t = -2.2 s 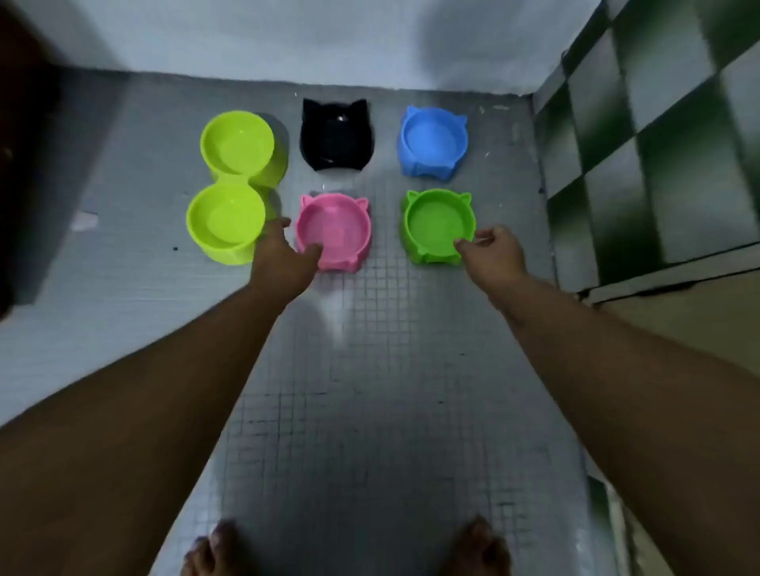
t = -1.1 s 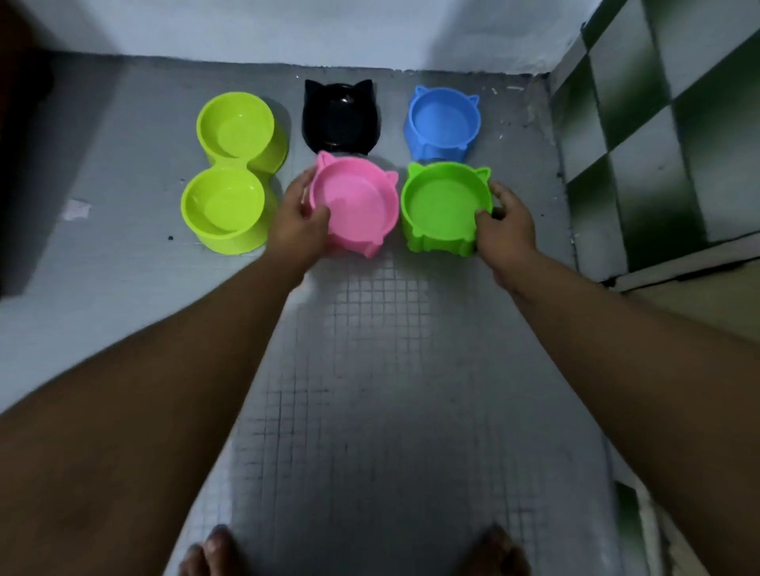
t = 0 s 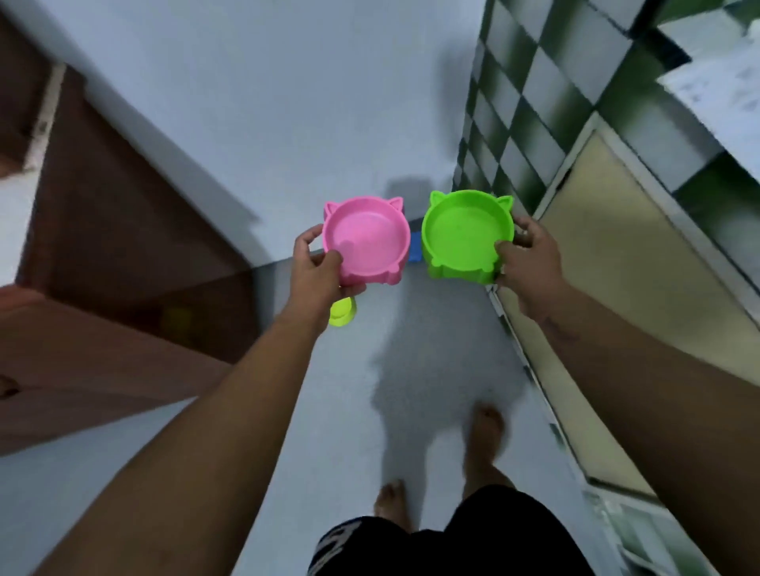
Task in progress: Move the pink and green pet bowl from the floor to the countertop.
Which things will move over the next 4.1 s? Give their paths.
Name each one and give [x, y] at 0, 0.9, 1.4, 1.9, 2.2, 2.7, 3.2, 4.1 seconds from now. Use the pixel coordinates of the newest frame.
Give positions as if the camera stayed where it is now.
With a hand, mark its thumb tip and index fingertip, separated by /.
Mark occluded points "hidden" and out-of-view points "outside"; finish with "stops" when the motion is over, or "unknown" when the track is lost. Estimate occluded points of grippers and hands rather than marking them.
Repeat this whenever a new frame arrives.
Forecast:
pink cat-shaped pet bowl: [367, 240] outside outside hidden hidden hidden hidden hidden
green cat-shaped pet bowl: [467, 235] outside hidden hidden hidden hidden hidden hidden
left hand: [338, 261]/[327, 233] outside outside unknown
right hand: [494, 248]/[501, 219] outside unknown

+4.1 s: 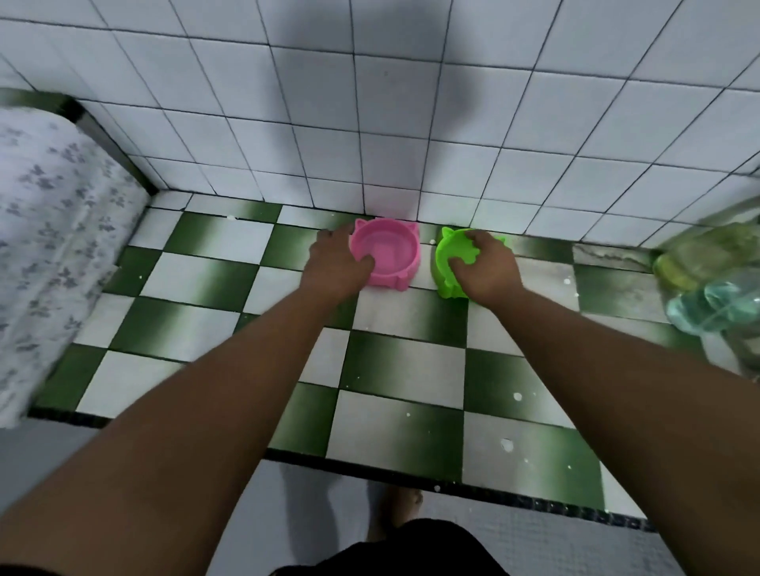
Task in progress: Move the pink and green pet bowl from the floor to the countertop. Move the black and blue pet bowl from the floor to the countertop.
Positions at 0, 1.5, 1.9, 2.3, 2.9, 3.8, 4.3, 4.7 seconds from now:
left hand: [371, 259]/[352, 228] outside outside outside outside outside outside outside
right hand: [451, 260]/[465, 239] outside outside outside outside outside outside outside

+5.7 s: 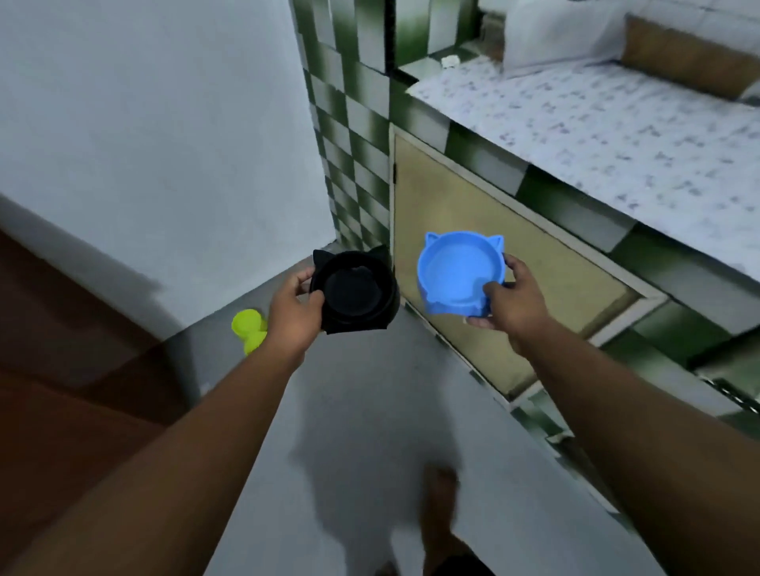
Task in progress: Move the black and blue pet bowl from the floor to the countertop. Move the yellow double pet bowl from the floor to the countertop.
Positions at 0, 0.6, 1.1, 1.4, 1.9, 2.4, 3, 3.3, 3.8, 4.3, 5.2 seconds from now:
black cat-shaped pet bowl: [354, 290] [700, 416] outside outside outside outside outside outside outside hidden hidden
blue cat-shaped pet bowl: [461, 273] outside outside outside outside outside outside outside outside hidden hidden
left hand: [318, 293]/[322, 273] [632, 382]/[636, 356] outside outside outside outside outside outside outside outside/[590, 566] [291, 372]/[256, 358]
right hand: [486, 288]/[499, 259] outside outside outside outside outside outside outside outside outside [352, 304]/[334, 268]

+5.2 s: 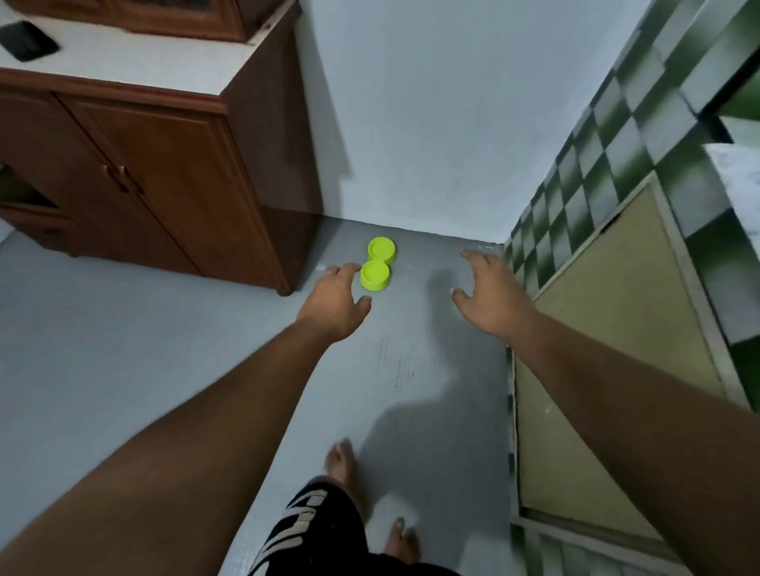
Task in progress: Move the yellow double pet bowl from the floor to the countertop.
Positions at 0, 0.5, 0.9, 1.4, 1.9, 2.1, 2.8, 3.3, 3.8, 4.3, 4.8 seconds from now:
yellow double pet bowl: [378, 264] [378, 264] [378, 264] [378, 264] [377, 261] [378, 251] [386, 181] [434, 119] [518, 175] [613, 407] outside
left hand: [366, 298]/[355, 268] [366, 221]/[359, 208] [377, 236]/[369, 230] [371, 271]/[358, 271] [369, 272]/[360, 277] [367, 262]/[358, 265] [350, 175]/[347, 176] [376, 106]/[381, 105] [446, 126]/[460, 118] [540, 283]/[567, 276] outside
right hand: [454, 292]/[467, 253] [413, 201]/[423, 184] [405, 215]/[414, 205] [388, 245]/[395, 241] [383, 248]/[391, 241] [387, 238]/[394, 234] [422, 171]/[425, 181] [499, 113]/[495, 127] [624, 198]/[624, 196] outside unknown

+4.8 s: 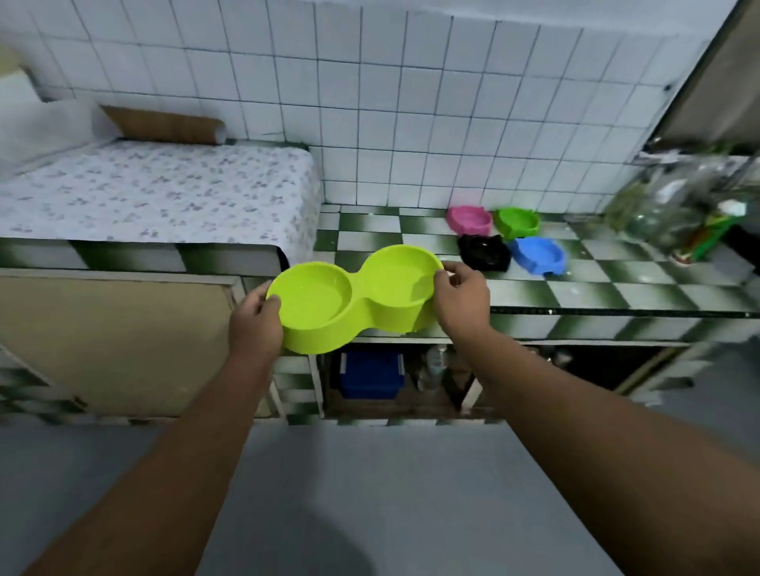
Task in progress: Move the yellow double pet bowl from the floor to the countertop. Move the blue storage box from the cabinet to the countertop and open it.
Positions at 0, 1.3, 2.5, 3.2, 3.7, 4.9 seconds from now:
yellow double pet bowl: [357, 298] [435, 228] [432, 237] stops
left hand: [272, 298]/[275, 281] [428, 252]/[414, 252] [417, 233]/[400, 233] [420, 279]/[409, 274] [390, 363]/[385, 362] [356, 372]/[343, 356]
right hand: [440, 271]/[434, 270] [450, 209]/[447, 200] [440, 209]/[444, 192] [468, 283]/[470, 267] [451, 364]/[449, 360] [388, 373]/[401, 357]

